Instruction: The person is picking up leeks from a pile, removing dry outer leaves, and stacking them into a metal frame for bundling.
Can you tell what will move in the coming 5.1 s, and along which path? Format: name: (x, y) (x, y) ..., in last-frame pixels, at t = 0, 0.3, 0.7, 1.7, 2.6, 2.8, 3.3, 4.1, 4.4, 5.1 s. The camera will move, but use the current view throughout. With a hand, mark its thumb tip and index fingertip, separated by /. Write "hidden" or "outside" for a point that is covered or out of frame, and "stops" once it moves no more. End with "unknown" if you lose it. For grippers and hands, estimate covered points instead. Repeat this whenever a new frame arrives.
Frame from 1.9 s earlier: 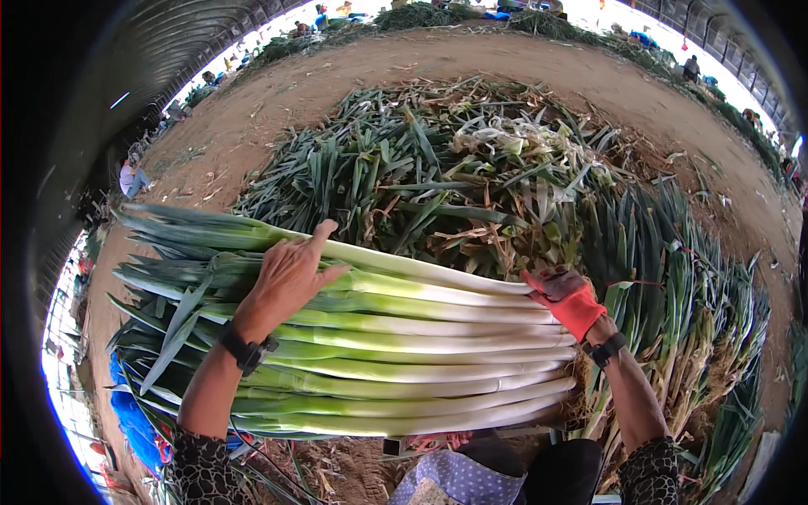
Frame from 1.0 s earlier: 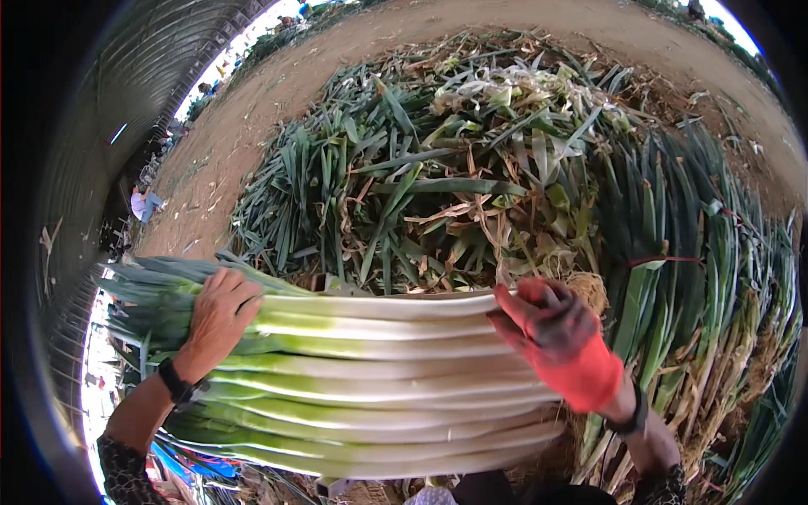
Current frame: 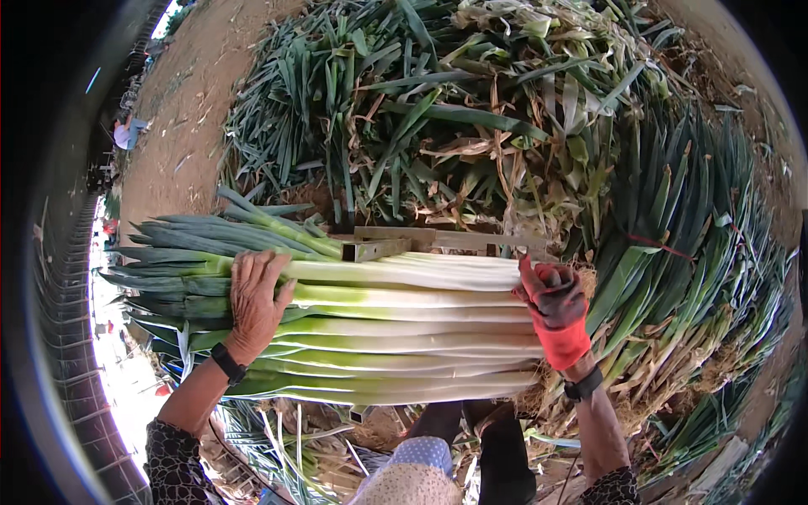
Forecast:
bunch of peeled leeks: (347, 328) (334, 325) (313, 317) (301, 309) (304, 307) (304, 307) (308, 311) (311, 312) (313, 308) (305, 308)
left hand: (284, 283)/(280, 255) (291, 286)/(286, 267) (303, 292)/(298, 275) (317, 294)/(312, 276) (343, 276)/(334, 271) (339, 272)/(337, 257) (346, 277)/(339, 263) (346, 291)/(338, 279) (344, 277)/(343, 245) (323, 255)/(305, 252)
right hand: (516, 294)/(518, 262) (517, 283)/(520, 255) (489, 266)/(491, 265) (490, 264)/(488, 258) (497, 276)/(494, 265) (494, 272)/(491, 259) (494, 268)/(492, 258) (493, 271)/(492, 263) (492, 269)/(490, 257) (498, 262)/(494, 259)

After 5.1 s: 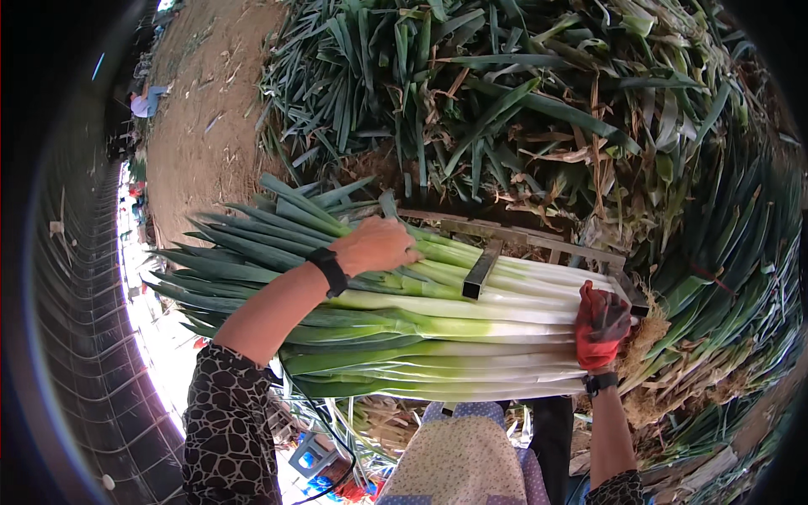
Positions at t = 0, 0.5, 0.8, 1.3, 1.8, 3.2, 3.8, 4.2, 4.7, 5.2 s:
bunch of peeled leeks: (404, 322) (399, 323) (389, 328) (390, 325) (384, 325) (373, 319) (393, 315) (397, 318) (387, 319) (382, 321)
left hand: (415, 261)/(391, 253) (387, 258)/(370, 253) (338, 241)/(319, 244) (323, 238)/(313, 239) (305, 247)/(306, 240) (278, 231)/(285, 223) (400, 212)/(408, 199) (418, 235)/(400, 238) (317, 240)/(324, 225) (300, 246)/(305, 233)

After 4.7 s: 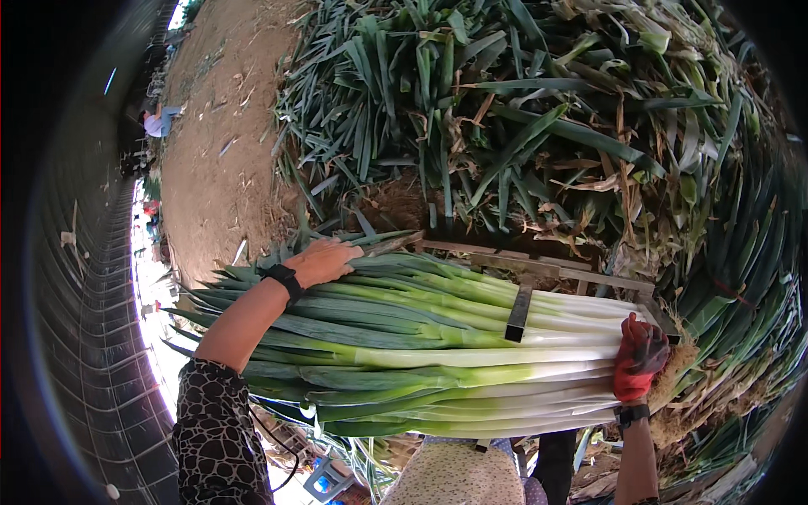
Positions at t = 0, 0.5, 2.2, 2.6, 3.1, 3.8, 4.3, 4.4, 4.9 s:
bunch of peeled leeks: (423, 356) (418, 358) (417, 358) (435, 353) (441, 363) (457, 375) (470, 371) (464, 368) (449, 366)
left hand: (346, 272)/(352, 256) (328, 278)/(333, 265) (301, 267)/(301, 260) (366, 340)/(367, 311) (457, 354)/(452, 341) (466, 356)/(450, 360) (453, 343)/(457, 314) (449, 339)/(458, 314) (459, 348)/(462, 323)
right hand: (630, 326)/(633, 316) (635, 323)/(636, 315) (636, 323)/(634, 322) (629, 323)/(632, 313) (627, 320)/(630, 312) (629, 334)/(633, 335) (623, 335)/(629, 335) (621, 331)/(627, 326) (593, 345)/(601, 317)

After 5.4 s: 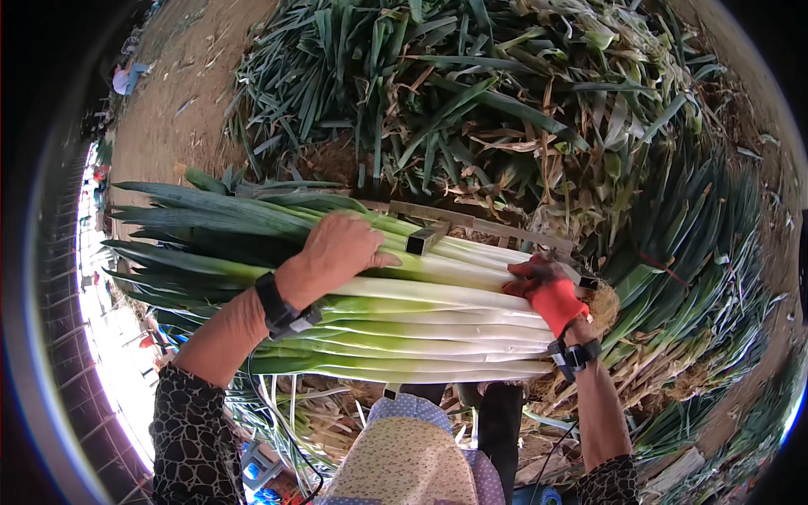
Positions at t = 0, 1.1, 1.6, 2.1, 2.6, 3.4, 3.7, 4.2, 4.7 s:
bunch of peeled leeks: (353, 293) (373, 292) (370, 293) (360, 294) (359, 291) (371, 291) (371, 291) (379, 291) (383, 292)
left hand: (392, 267)/(358, 246) (370, 258)/(365, 239) (374, 261)/(369, 242) (378, 261)/(374, 242) (382, 253)/(377, 232) stops
right hand: (512, 277)/(508, 268) (503, 304)/(509, 287) (511, 277)/(511, 269) (504, 282)/(510, 275) (503, 280)/(512, 268) (539, 296)/(548, 282) (535, 298)/(534, 282) (563, 311)/(567, 306) (549, 310)/(549, 293)

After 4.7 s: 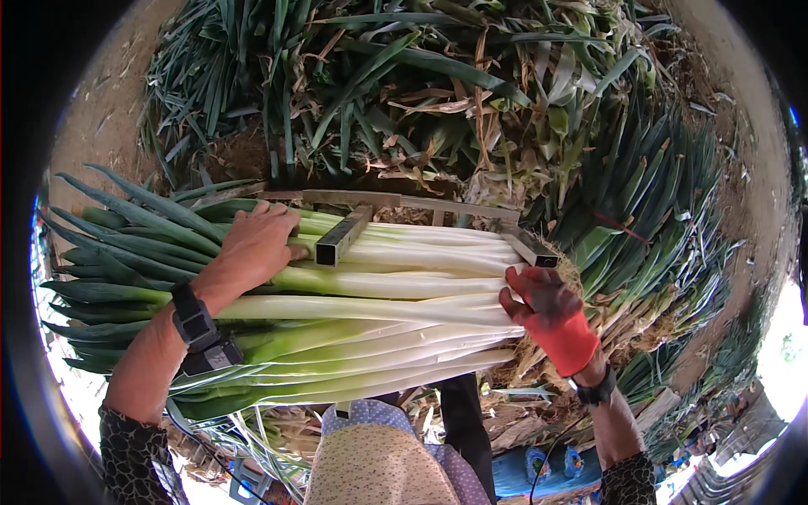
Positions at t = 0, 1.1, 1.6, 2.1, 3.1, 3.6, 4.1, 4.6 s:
bunch of peeled leeks: (309, 307) (320, 309) (318, 316) (312, 316) (316, 312) (322, 309) (311, 308) (293, 306)
left hand: (300, 255)/(290, 226) (290, 283)/(282, 259) (290, 280)/(281, 256) (296, 270)/(285, 246) (293, 259)/(282, 238) (293, 261)/(280, 239) (289, 262)/(280, 241) (306, 262)/(303, 238)
right hand: (509, 298)/(507, 279) (537, 284)/(543, 267) (496, 267)/(501, 268) (483, 275)/(498, 258) (507, 267)/(507, 238) (528, 271)/(530, 227) (521, 259)/(522, 258) (521, 261)/(522, 252)

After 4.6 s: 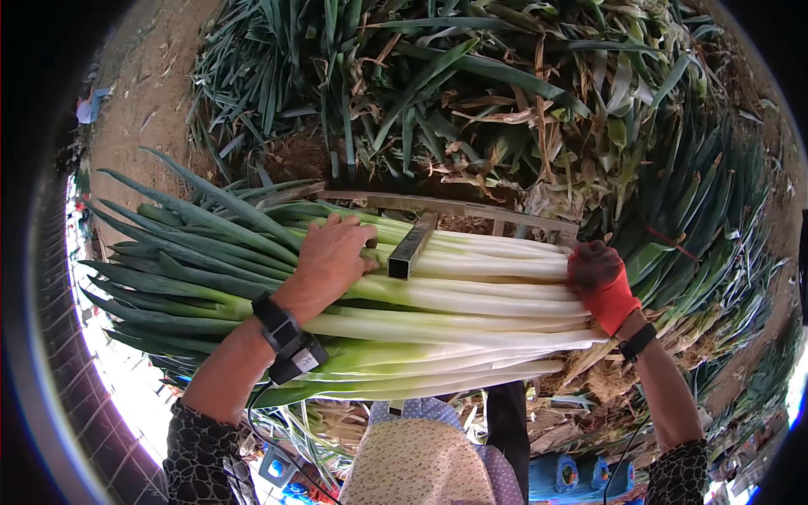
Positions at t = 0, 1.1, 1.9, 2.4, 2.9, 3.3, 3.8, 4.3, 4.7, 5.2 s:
left hand: (369, 268)/(366, 245) (373, 259)/(373, 236) (369, 250)/(366, 233) (375, 252)/(355, 238) (359, 289)/(352, 254) (375, 295)/(367, 268) (382, 289)/(374, 251) (392, 276)/(380, 234) (384, 273)/(371, 235) (383, 275)/(371, 238)
right hand: (573, 274)/(575, 265) (482, 272)/(496, 266) (545, 316)/(548, 284) (546, 295)/(551, 265) (554, 289)/(548, 261) (536, 295)/(535, 268) (526, 286)/(533, 268) (532, 269)/(539, 260) (545, 346)/(558, 312) (544, 342)/(558, 309)

